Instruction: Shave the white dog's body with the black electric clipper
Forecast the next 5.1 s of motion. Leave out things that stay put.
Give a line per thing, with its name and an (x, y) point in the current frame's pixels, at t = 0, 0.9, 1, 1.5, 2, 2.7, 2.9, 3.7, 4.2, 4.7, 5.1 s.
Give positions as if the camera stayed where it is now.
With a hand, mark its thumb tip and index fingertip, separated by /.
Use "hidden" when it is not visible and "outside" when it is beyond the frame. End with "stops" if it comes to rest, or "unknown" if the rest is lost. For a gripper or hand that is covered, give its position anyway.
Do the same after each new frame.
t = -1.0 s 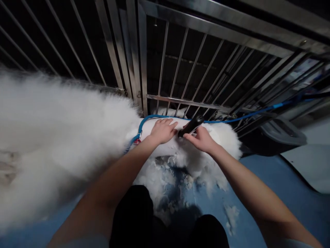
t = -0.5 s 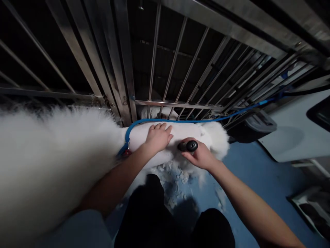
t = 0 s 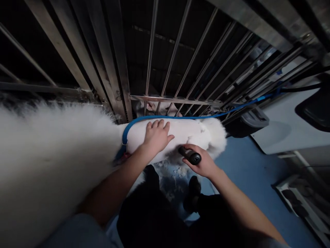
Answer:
black electric clipper: (190, 155) (200, 154) (198, 146) (188, 166) (180, 173) (189, 149) (193, 145) (190, 143) (195, 148) (188, 158) (185, 163)
left hand: (173, 136)/(169, 123) (170, 132)/(168, 130) (170, 131)/(168, 129) (170, 130)/(167, 129) (169, 130)/(167, 129) (169, 131)/(166, 128) (169, 131)/(167, 128) (166, 127)/(163, 127) stops
right hand: (184, 157)/(184, 146) (186, 157)/(189, 145) (186, 155)/(190, 143) (179, 166)/(181, 156) (177, 172)/(175, 163) (182, 155)/(183, 144) (182, 153)/(182, 142) (181, 152)/(181, 144) (182, 155)/(186, 144) (179, 160)/(183, 152) (177, 165)/(181, 156)

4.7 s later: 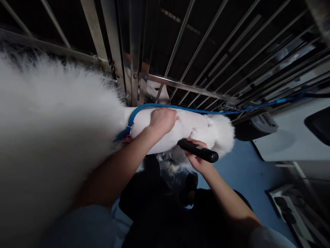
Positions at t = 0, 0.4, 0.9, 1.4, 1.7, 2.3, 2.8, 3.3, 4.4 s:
black electric clipper: (198, 150) (194, 156) (192, 161) (190, 168) (185, 167) (187, 173) (183, 167) (172, 167) (169, 168)
left hand: (177, 117)/(173, 116) (177, 116)/(173, 116) (177, 116)/(173, 117) (177, 117)/(173, 117) (177, 117)/(172, 118) (177, 115)/(172, 117) (177, 115)/(173, 116) (177, 116)/(172, 116) (166, 143)/(165, 140)
right hand: (188, 152)/(194, 143) (185, 156)/(191, 148) (182, 159)/(187, 152) (178, 163)/(185, 156) (176, 163)/(182, 157) (175, 166)/(182, 160) (175, 164)/(178, 162) (169, 163)/(169, 161) (167, 164)/(166, 160)

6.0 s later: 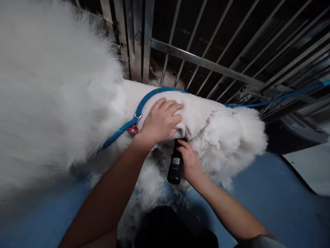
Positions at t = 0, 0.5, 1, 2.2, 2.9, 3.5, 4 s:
black electric clipper: (176, 162) (178, 162) (178, 168) (176, 165) (167, 158) (169, 159) (264, 150)
left hand: (177, 125)/(179, 122) (177, 126)/(180, 122) (176, 125)/(180, 122) (179, 120)/(181, 114) (179, 120)/(181, 114) (180, 120)/(181, 114) (195, 122)/(195, 106)
right hand: (176, 159)/(174, 152) (178, 159)/(177, 151) (175, 161)/(173, 156) (172, 161)/(170, 156) (164, 156)/(162, 151) (166, 156)/(163, 150) (219, 156)/(227, 138)

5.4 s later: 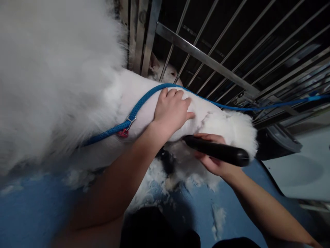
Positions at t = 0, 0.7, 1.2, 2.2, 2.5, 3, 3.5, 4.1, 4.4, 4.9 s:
black electric clipper: (216, 150) (201, 159) (201, 161) (180, 171) (171, 165) (171, 167) (169, 177) (171, 160) (169, 158) (171, 162)
left hand: (193, 111)/(191, 101) (191, 108)/(187, 102) (191, 106)/(186, 100) (173, 144)/(173, 137) (166, 138)/(169, 122) (171, 133)/(173, 114) (172, 131)/(174, 113) (176, 127)/(175, 109) (177, 126)/(175, 107) (181, 127)/(179, 112)
right hand: (193, 150)/(201, 136) (186, 160)/(188, 148) (182, 160)/(185, 150) (177, 170)/(173, 160) (171, 164)/(166, 155) (171, 164)/(166, 154) (171, 167)/(164, 160) (172, 160)/(166, 153) (170, 159)/(164, 153) (171, 164)/(166, 156)

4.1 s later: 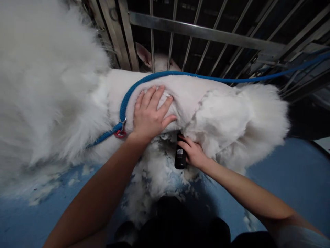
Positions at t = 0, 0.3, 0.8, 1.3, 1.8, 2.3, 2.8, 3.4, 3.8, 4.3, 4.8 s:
black electric clipper: (181, 151) (179, 149) (181, 152) (273, 31) (210, 55) (211, 72) (209, 56) (195, 88) (199, 70) (202, 79) (224, 62)
left hand: (176, 116)/(171, 97) (178, 115)/(172, 95) (180, 114)/(176, 99) (198, 100)/(199, 89) (192, 95)/(193, 83) (187, 92)/(190, 86) (189, 92)/(190, 88) (186, 89)/(189, 89) (187, 92)/(188, 90) (184, 99)/(187, 92) (185, 95)/(181, 88)
right hand: (182, 151)/(175, 144) (181, 149)/(174, 144) (181, 154)/(175, 147) (249, 62)/(246, 56) (206, 76)/(207, 65) (204, 91)/(201, 82) (203, 88)/(202, 74) (191, 109)/(194, 95) (194, 100)/(198, 86) (207, 97)/(207, 89) (228, 75)/(221, 70)

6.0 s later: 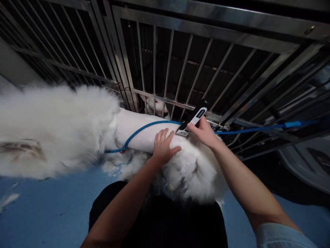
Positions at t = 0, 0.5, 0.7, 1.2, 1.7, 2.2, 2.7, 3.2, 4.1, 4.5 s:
black electric clipper: (193, 119) (189, 122) (187, 128) (189, 123) (180, 135) (184, 125) (173, 136) (177, 126) (176, 131) (172, 128)
left hand: (179, 146)/(173, 132) (180, 152)/(171, 131) (180, 153)/(172, 131) (179, 153)/(171, 131) (178, 154)/(171, 132) (179, 154)/(170, 131) (177, 154)/(170, 131) (172, 157)/(169, 131) (164, 135)/(169, 129) (164, 133)/(168, 130)
right hand: (186, 125)/(190, 121) (180, 131)/(186, 125) (179, 135)/(185, 129) (179, 133)/(185, 126) (173, 140)/(179, 131) (173, 135)/(181, 128) (167, 142)/(173, 133) (168, 138)/(175, 129) (164, 139)/(171, 131) (161, 138)/(169, 129)

